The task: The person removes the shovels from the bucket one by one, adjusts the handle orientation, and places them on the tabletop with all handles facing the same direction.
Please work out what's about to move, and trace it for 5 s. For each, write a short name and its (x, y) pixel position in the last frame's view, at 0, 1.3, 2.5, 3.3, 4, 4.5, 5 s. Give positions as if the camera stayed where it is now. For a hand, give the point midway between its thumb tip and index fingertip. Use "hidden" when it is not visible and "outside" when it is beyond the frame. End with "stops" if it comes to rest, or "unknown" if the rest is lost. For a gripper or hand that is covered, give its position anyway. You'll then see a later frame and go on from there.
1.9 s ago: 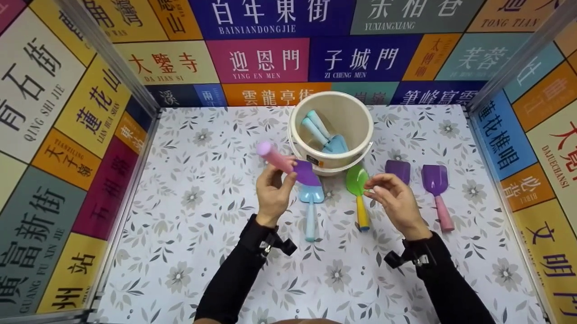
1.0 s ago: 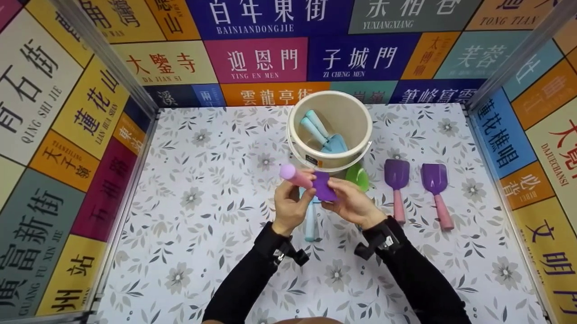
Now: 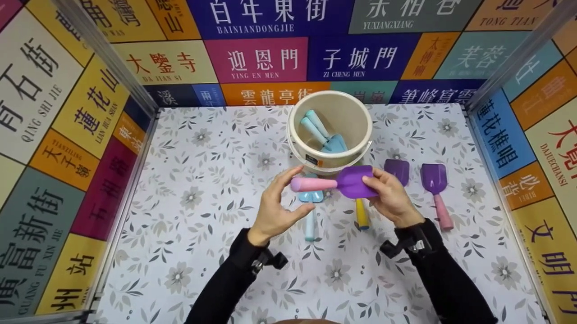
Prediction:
purple shovel with pink handle: (338, 184) (325, 196) (297, 180) (269, 196) (274, 199) stops
left hand: (313, 181) (317, 198) (297, 194) (277, 206) (281, 209) stops
right hand: (365, 171) (354, 183) (377, 182) (406, 200) (408, 207) stops

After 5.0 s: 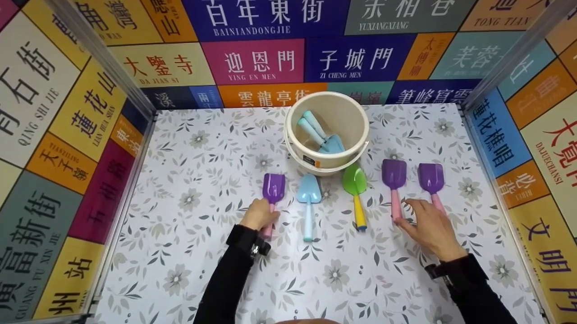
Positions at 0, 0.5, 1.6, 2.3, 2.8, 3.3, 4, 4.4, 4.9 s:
left hand: (280, 209) (274, 197) (251, 200) (249, 202) stops
right hand: (406, 207) (408, 207) (408, 186) (356, 97) (323, 91) (320, 105) (313, 113) (312, 118) unknown

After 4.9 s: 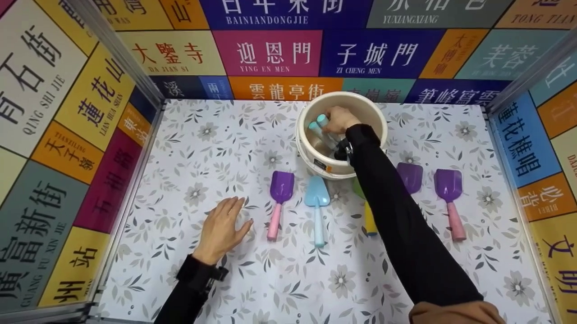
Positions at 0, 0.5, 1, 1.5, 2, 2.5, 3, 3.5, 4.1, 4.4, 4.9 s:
light blue shovel: (335, 128) (337, 124) (357, 117) (385, 137) (398, 157) (368, 163) (323, 184) (316, 191) (314, 194) (318, 199) (330, 209)
left hand: (253, 205) (256, 206) (259, 205) (263, 205) (269, 202) (292, 185) (326, 189) (330, 188) (328, 190) (333, 200) (344, 213)

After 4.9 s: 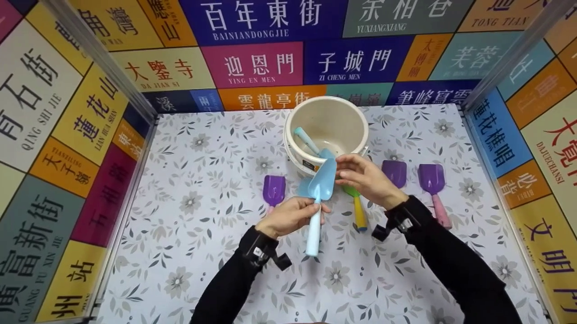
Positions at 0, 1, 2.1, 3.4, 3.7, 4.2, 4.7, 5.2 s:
light blue shovel: (317, 202) (325, 201) (322, 193) (269, 181) (241, 185) (232, 199) stops
left hand: (331, 206) (332, 201) (317, 195) (271, 189) (247, 192) (239, 208) stops
right hand: (342, 164) (342, 167) (348, 173) (374, 181) (393, 190) (405, 200) stops

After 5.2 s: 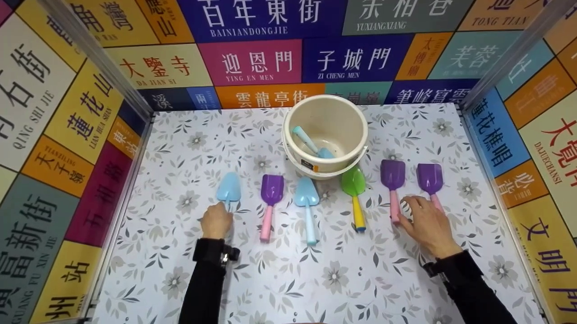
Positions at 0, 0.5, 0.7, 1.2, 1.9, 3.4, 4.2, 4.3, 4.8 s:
left hand: (233, 210) (234, 204) (235, 196) (246, 194) (267, 207) (268, 215) stops
right hand: (407, 204) (407, 203) (409, 201) (411, 185) (360, 122) (306, 127) (310, 131) (311, 130) (317, 117)

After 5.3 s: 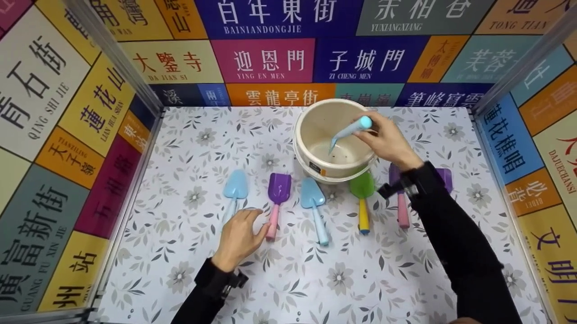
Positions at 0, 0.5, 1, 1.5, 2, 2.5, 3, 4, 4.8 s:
light blue shovel: (347, 131) (374, 155) (385, 162) (347, 184) (319, 200) (315, 202) (311, 198) (322, 208) (323, 209)
left hand: (271, 213) (275, 213) (277, 201) (302, 181) (319, 174) (311, 180) (311, 172) (328, 181) (330, 184)
right hand: (359, 124) (396, 154) (402, 169) (360, 206) (330, 236) (323, 245) (352, 198) (347, 172) (343, 174)

